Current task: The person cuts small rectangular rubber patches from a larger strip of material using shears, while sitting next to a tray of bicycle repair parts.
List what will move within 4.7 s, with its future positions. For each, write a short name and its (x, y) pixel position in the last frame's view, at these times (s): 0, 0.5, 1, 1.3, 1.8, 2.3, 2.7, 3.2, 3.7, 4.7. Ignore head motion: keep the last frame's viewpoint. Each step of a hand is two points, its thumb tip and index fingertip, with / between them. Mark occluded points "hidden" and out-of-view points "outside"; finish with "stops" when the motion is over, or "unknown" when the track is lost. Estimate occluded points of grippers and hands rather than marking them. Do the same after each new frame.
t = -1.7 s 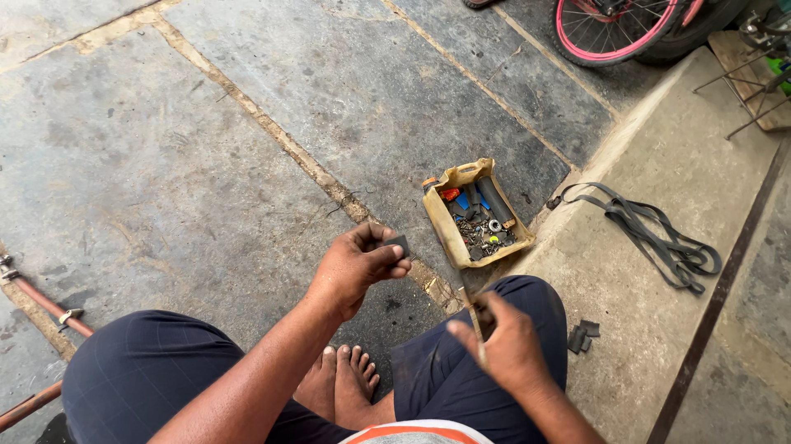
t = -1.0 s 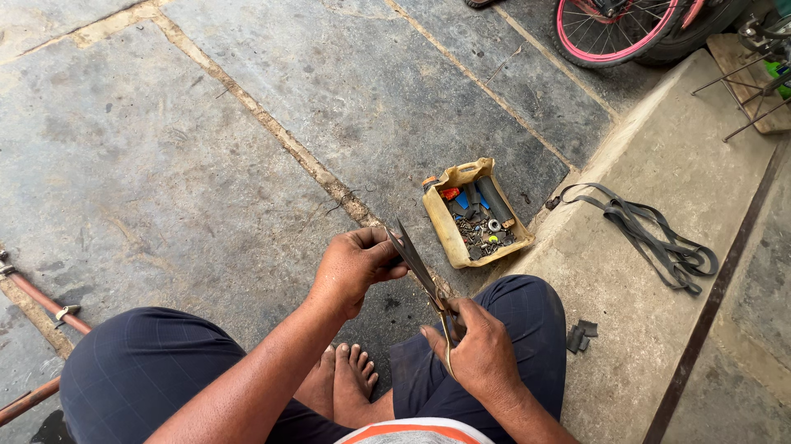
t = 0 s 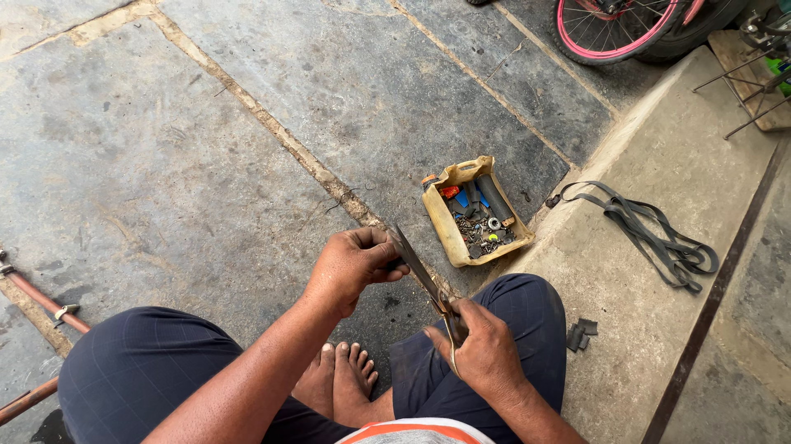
large metal shears with brass handles: (436, 296) (465, 288) (443, 296) (434, 291) (431, 292) (434, 294) (450, 293) (438, 292) (437, 288) (587, 321)
small black rubber patch: (394, 257) (401, 257) (399, 240) (394, 250) (398, 253) (394, 254) (396, 257) (396, 240) (404, 262) hidden
left hand: (397, 245)/(398, 250) (408, 272)/(409, 269) (394, 237)/(396, 234) (396, 239)/(399, 243) (400, 242)/(400, 247) (398, 245)/(398, 251) (407, 267)/(409, 267) (400, 243)/(395, 242) (408, 255)/(408, 258) (401, 253)/(398, 254)
right hand: (429, 333)/(448, 306) (483, 309)/(488, 291) (434, 336)/(458, 313) (424, 332)/(446, 307) (419, 331)/(440, 307) (425, 331)/(444, 309) (460, 315)/(469, 298) (431, 329)/(453, 307) (435, 321)/(451, 302) (571, 343)/(584, 342)

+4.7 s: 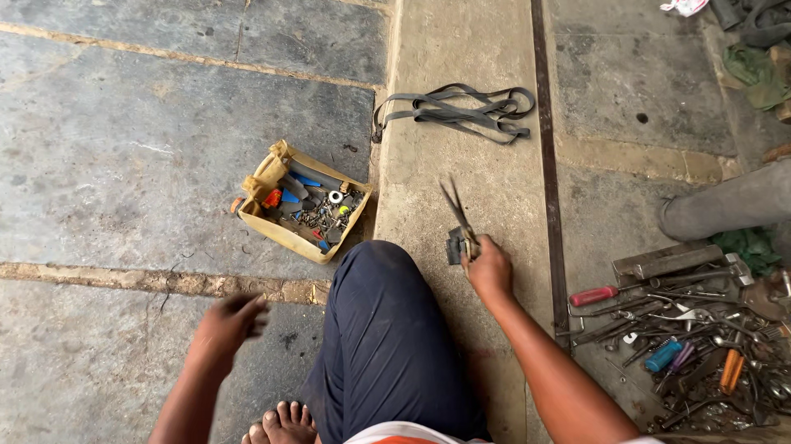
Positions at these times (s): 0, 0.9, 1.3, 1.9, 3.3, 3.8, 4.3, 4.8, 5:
large metal shears with brass handles: (465, 227) (487, 222) (458, 208) (287, 292) (274, 349) (301, 321) (282, 347) (270, 352) (272, 349)
small black rubber patch: hidden (463, 254) (425, 254) (206, 334) (192, 345) (195, 339) (191, 343) (197, 346) (199, 347)
left hand: (262, 299)/(265, 297) (278, 339)/(282, 334) (308, 337)/(311, 325) (213, 337)/(216, 330) (186, 344)/(193, 343) (187, 340)/(189, 340) (179, 338)/(191, 336) stops
right hand: (464, 255)/(473, 246) (472, 250)/(481, 238) (435, 249)/(441, 237) (291, 343)/(300, 307) (289, 392)/(297, 354) (299, 368)/(317, 330) (295, 389)/(302, 346) (280, 394)/(288, 356) (284, 391)/(290, 354)

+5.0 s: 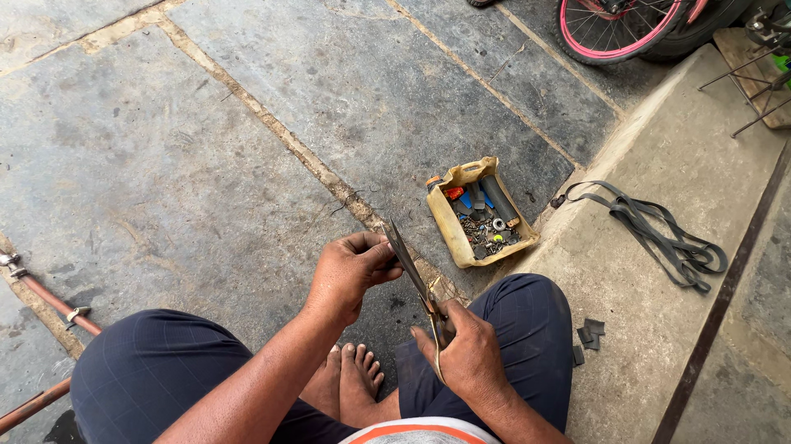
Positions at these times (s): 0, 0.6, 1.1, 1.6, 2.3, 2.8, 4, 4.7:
large metal shears with brass handles: (425, 297) (429, 296) (495, 278) (436, 300) (425, 297) (429, 300) (437, 302) (427, 297)
left hand: (389, 243)/(394, 246) (394, 251)/(395, 257) (403, 261)/(401, 259) (387, 239)/(391, 240) (392, 245)/(395, 247) stops
right hand: (415, 334)/(434, 312) (422, 334)/(441, 310) (482, 307)/(493, 288) (424, 337)/(448, 313) (414, 334)/(434, 312) (422, 334)/(439, 317) (430, 337)/(450, 316) (414, 333)/(434, 310)

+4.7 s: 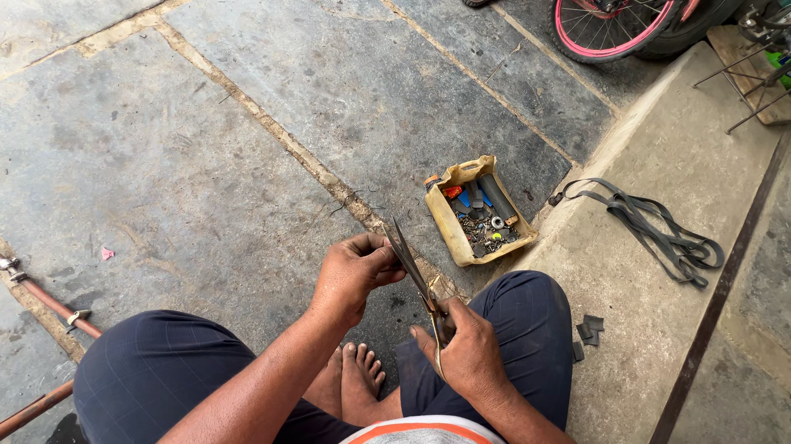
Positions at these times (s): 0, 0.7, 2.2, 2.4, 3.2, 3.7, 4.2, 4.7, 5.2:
large metal shears with brass handles: (426, 296) (433, 297) (432, 294) (453, 295) (612, 350) (564, 324) (563, 319) (599, 292) (472, 274)
small black rubber patch: hidden hidden hidden hidden hidden hidden hidden (544, 298) (417, 255)
left hand: (393, 247)/(396, 250) (395, 248)/(397, 250) (402, 256)/(404, 259) (404, 265)/(408, 265) (439, 233)/(431, 232) (377, 267)/(375, 268) (391, 285)/(392, 285) (442, 293)/(443, 284) (412, 245)/(413, 244)
right hand: (414, 332)/(434, 309) (422, 333)/(445, 309) (427, 329)/(446, 308) (465, 315)/(475, 297) (581, 365)/(600, 372) (553, 347)/(568, 343) (553, 343)/(569, 339) (556, 309)/(560, 301) (450, 308)/(467, 296)

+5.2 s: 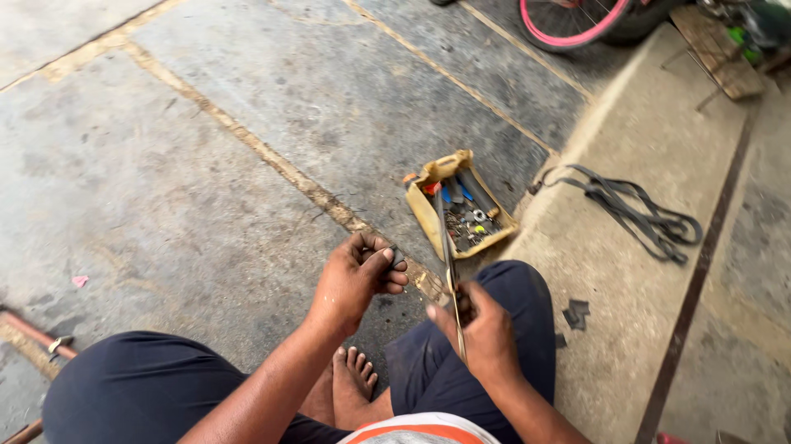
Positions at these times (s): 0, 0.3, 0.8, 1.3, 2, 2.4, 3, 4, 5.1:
large metal shears with brass handles: (451, 274) (432, 301) (417, 299) (417, 302) (438, 288) (439, 299) (424, 301) stops
small black rubber patch: (394, 258) (388, 252) (380, 256) (383, 257) (384, 252) (380, 247) (380, 249) (383, 260) (373, 247)
left hand: (388, 249)/(390, 247) (382, 246)/(384, 245) (379, 246)/(382, 253) (381, 249)/(385, 254) (385, 250)/(381, 252) (382, 246)/(379, 243) (378, 241)/(380, 243) (382, 247)/(383, 251) (370, 234)/(374, 237)
right hand: (431, 309)/(448, 296) (421, 339)/(445, 309) (406, 340)/(429, 316) (406, 340)/(426, 321) (421, 325)/(443, 317) (423, 333)/(447, 317) (418, 340)/(438, 316) (414, 334)/(430, 314) (416, 338)/(438, 314)

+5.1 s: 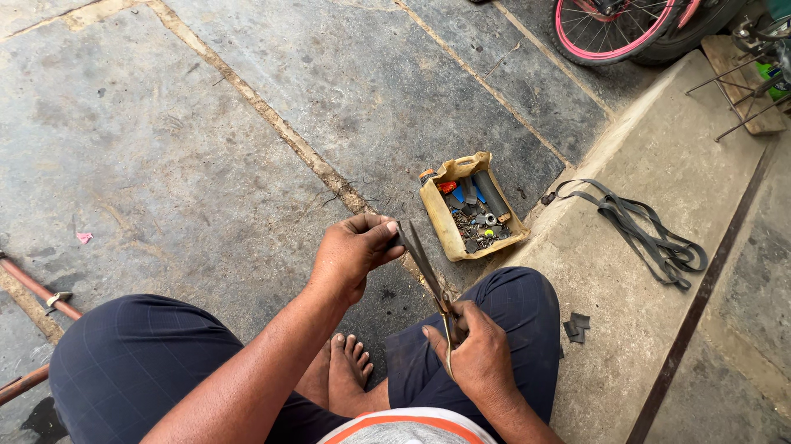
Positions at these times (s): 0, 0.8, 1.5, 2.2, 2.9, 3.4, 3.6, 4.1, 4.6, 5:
large metal shears with brass handles: (439, 296) (431, 295) (432, 295) (444, 290) (445, 294) (439, 285) (446, 286) (462, 281) (435, 288) (430, 289)
small black rubber patch: (393, 237) (397, 238) (398, 238) (407, 259) (401, 237) (410, 252) (404, 256) (394, 232) (392, 234) (397, 237)
left hand: (391, 224)/(394, 227) (393, 225)/(395, 229) (394, 224)/(395, 228) (406, 245)/(408, 246) (399, 231)/(393, 226) (409, 240)/(412, 242) (410, 250)/(410, 249) (395, 232)/(391, 222) (394, 222)/(394, 224) (394, 224)/(396, 225)
right hand: (425, 331)/(450, 310) (415, 330)/(438, 313) (421, 329)/(440, 314) (439, 321)/(456, 305) (434, 325)/(457, 304) (424, 317)/(446, 298) (444, 307)/(459, 293) (450, 310)/(468, 299) (426, 323)/(446, 303) (417, 320)/(438, 304)

